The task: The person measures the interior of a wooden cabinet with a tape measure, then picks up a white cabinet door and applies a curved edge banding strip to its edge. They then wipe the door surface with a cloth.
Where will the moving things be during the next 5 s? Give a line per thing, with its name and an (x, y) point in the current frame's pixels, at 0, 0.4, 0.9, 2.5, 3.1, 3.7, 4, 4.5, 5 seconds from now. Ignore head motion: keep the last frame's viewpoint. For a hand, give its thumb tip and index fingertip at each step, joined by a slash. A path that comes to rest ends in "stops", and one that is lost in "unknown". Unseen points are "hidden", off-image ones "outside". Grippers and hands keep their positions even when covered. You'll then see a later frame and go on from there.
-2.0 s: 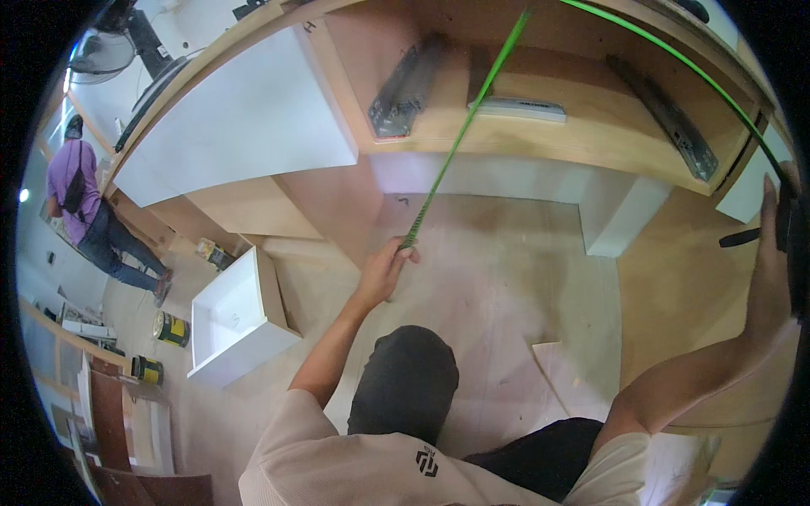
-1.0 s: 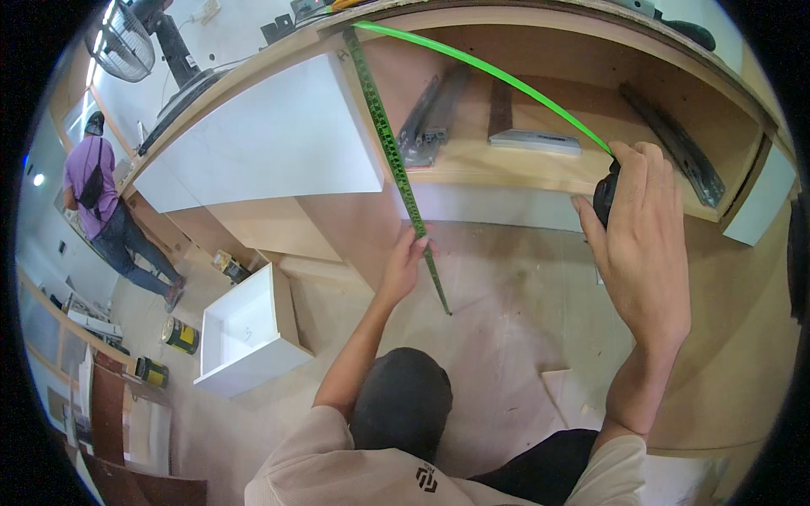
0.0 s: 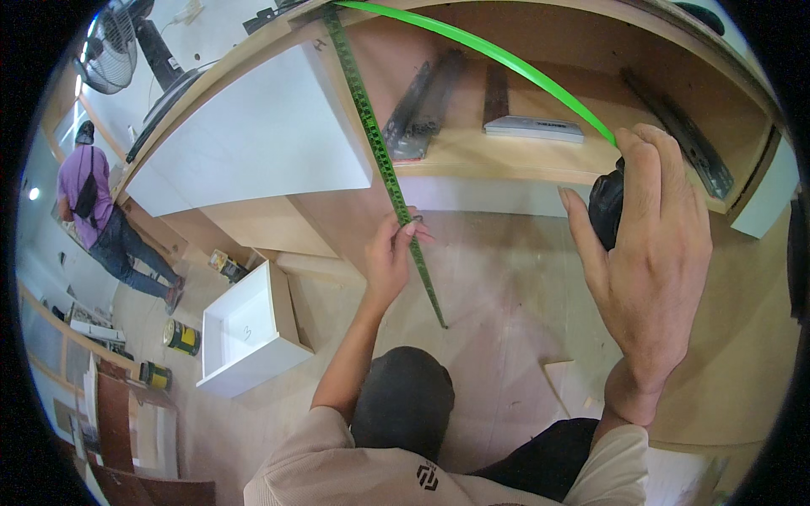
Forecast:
black tape measure with green blade: (607, 206) (602, 204) (591, 198) hidden hidden (783, 340) (780, 330) (780, 326) (777, 323)
left hand: (411, 225)/(413, 211) (407, 219)/(408, 206) (407, 223)/(409, 210) (582, 260)/(588, 249) (671, 235)/(672, 230) (672, 245)/(675, 235) (668, 251)/(673, 241) (667, 252)/(669, 242) (665, 252)/(667, 243)

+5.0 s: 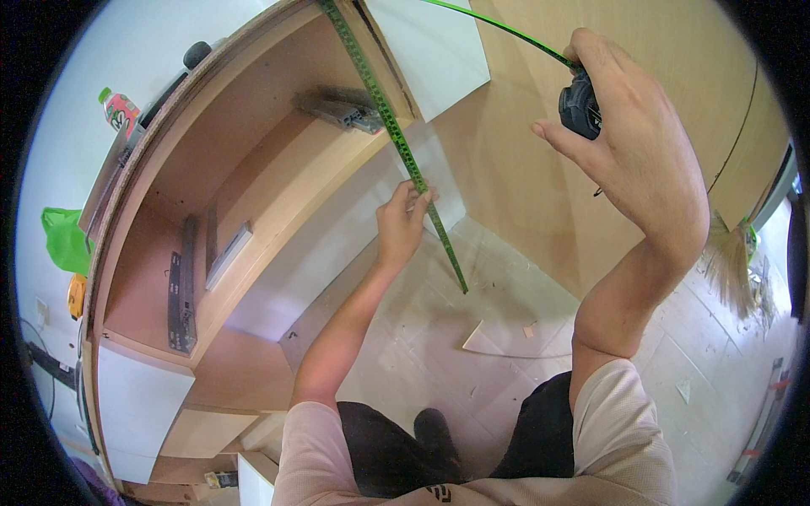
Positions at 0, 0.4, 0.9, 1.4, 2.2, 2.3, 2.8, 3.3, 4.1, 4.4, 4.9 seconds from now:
black tape measure with green blade: (580, 108) (584, 104) (581, 105) (577, 171) (478, 177) (476, 173) (479, 174) (477, 192) (475, 191) (471, 192) (468, 195)
left hand: (427, 194)/(425, 184) (426, 196)/(424, 187) (426, 196)/(425, 185) (365, 258)/(363, 251) (334, 287)/(332, 280) stops
right hand: (555, 121)/(577, 63) (557, 120)/(581, 61) (554, 119)/(577, 60) (523, 191)/(525, 92) (430, 205)/(394, 118) (427, 203)/(392, 118) (427, 202)/(401, 125) (427, 223)/(392, 142) (430, 222)/(397, 142) (425, 222)/(393, 143) (421, 223)/(392, 140)

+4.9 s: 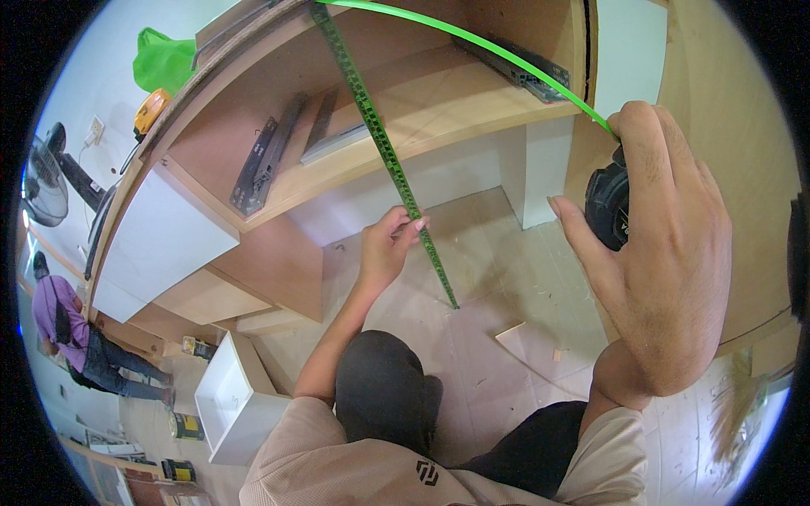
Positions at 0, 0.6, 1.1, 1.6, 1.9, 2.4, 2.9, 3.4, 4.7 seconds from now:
black tape measure with green blade: (607, 204) (600, 213) (593, 224) (587, 216) (587, 215) (529, 259) (423, 181) (433, 169) (453, 174)
left hand: (420, 221)/(422, 214) (418, 219)/(420, 213) (415, 218)/(418, 213) (415, 218)/(419, 213) (415, 219)/(419, 213) (333, 252)/(337, 246) (304, 262)/(310, 257) stops
right hand: (587, 204)/(619, 123) (581, 215)/(612, 134) (580, 221)/(611, 125) (570, 214)/(600, 128) (568, 214)/(598, 129) (477, 264)/(482, 174) (342, 215)/(330, 151) (338, 200)/(321, 140) (349, 201)/(319, 139)

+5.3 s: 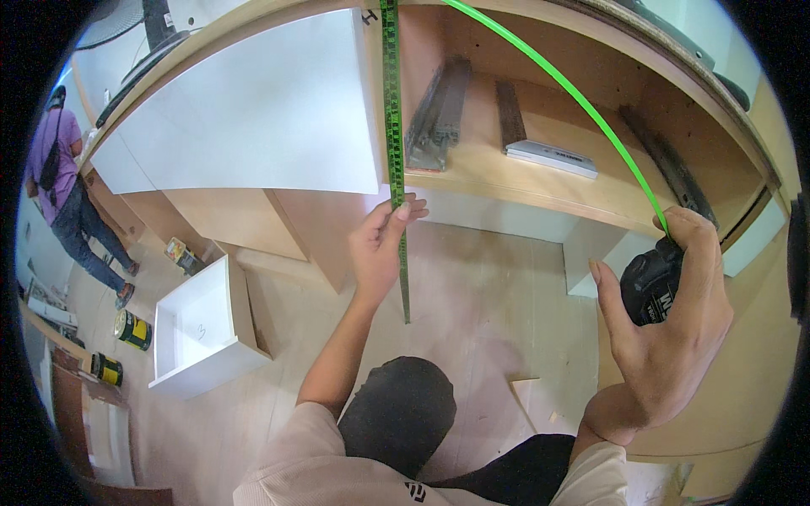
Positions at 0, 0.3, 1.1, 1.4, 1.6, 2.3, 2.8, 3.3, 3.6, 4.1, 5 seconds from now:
black tape measure with green blade: (652, 283) (647, 280) (642, 278) (638, 278) (636, 278) (706, 343) (741, 361) (698, 381) (686, 360) (679, 361) (672, 362)
left hand: (404, 208)/(410, 196) (404, 208)/(402, 187) (404, 208)/(401, 184) (403, 208)/(401, 184) (404, 207)/(400, 183) (453, 237)/(457, 214) (575, 239)/(578, 224) (570, 234)/(571, 218) stops
right hand: (615, 269)/(671, 214) (609, 266)/(664, 214) (605, 266)/(663, 214) (603, 266)/(660, 215) (600, 265)/(658, 215) (675, 327)/(735, 279) (730, 355)/(772, 329) (700, 375)/(751, 332) (692, 361)/(746, 304) (685, 363)/(740, 304) (683, 367)/(740, 307)

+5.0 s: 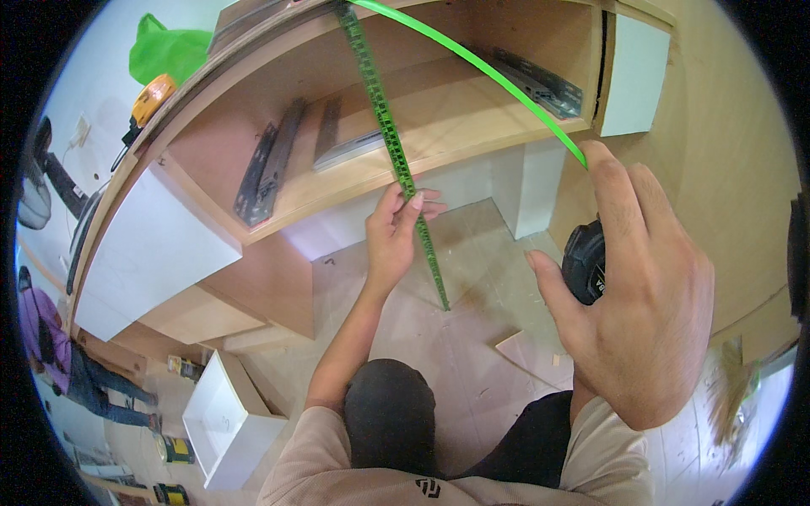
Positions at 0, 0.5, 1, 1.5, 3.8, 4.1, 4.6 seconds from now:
black tape measure with green blade: (583, 262) (731, 245) (702, 197) (662, 162) hidden (789, 269) (773, 197)
left hand: (420, 195)/(421, 176) (561, 159)/(565, 145) (566, 151)/(564, 136) (563, 148)/(561, 128) (597, 172)/(601, 185) (579, 184)/(583, 188) (498, 195)/(502, 197)
right hand: (568, 266)/(598, 154) (716, 234)/(750, 178) (706, 201)/(734, 144) (717, 202)/(726, 204) unknown

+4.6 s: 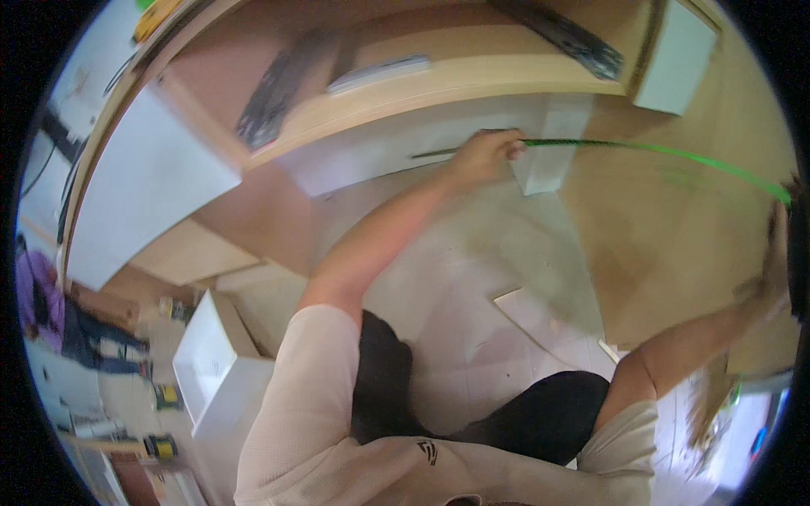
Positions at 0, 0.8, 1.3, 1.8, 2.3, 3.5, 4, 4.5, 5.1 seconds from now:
black tape measure with green blade: hidden (700, 125) (747, 284) (636, 398) (642, 416) hidden hidden hidden hidden
left hand: (519, 145)/(522, 148) (537, 143)/(541, 145) (582, 175)/(591, 169) (609, 297)/(616, 299) (668, 332)/(667, 328) unknown

